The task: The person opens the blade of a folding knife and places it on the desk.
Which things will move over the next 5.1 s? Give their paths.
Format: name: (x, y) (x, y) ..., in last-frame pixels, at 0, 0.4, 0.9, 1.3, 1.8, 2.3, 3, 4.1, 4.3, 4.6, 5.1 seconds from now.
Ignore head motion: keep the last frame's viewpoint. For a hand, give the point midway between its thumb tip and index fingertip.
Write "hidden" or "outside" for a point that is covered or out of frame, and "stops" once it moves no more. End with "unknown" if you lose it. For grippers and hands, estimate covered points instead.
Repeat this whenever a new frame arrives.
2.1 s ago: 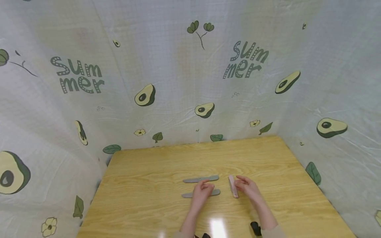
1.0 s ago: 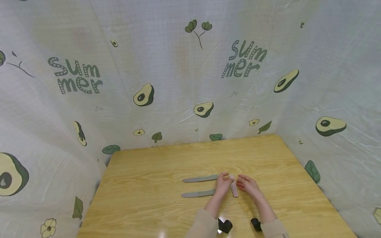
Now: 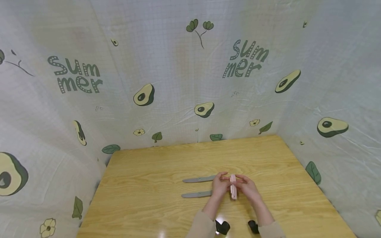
pink folding knife: (233, 187) (229, 189) (219, 192) (214, 194) (212, 194) (213, 193) (213, 192) (214, 191) stops
left hand: (232, 181) (228, 183) (218, 185) (213, 188) (210, 188) (209, 187) (209, 187) (206, 185) (206, 185) (204, 184) (203, 183)
right hand: (237, 182) (231, 182) (220, 182) (215, 185) (213, 184) (213, 183) (214, 183) (217, 182) (218, 181) (219, 181) (221, 180)

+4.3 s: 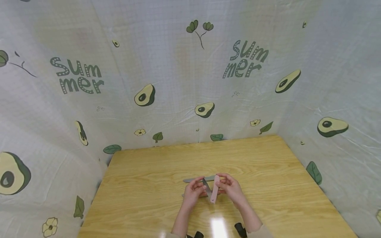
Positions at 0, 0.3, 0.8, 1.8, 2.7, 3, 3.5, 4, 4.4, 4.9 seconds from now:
pink folding knife: (214, 190) (215, 190) (215, 189) (215, 186) (215, 186) (215, 185) (215, 184) (214, 182) (212, 181) (211, 180)
left hand: (206, 184) (205, 184) (203, 183) (200, 181) (197, 181) (197, 181) (195, 180) (194, 180) (194, 182) (193, 183)
right hand: (218, 181) (219, 181) (221, 180) (224, 179) (224, 178) (226, 178) (227, 179) stops

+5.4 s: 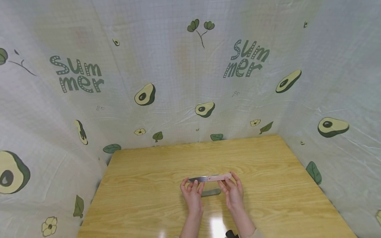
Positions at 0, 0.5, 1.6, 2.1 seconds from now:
pink folding knife: (211, 178) (210, 178) (205, 193) (204, 203)
left hand: (192, 183) (191, 182) (183, 198) (184, 207)
right hand: (230, 177) (230, 178) (227, 198) (225, 208)

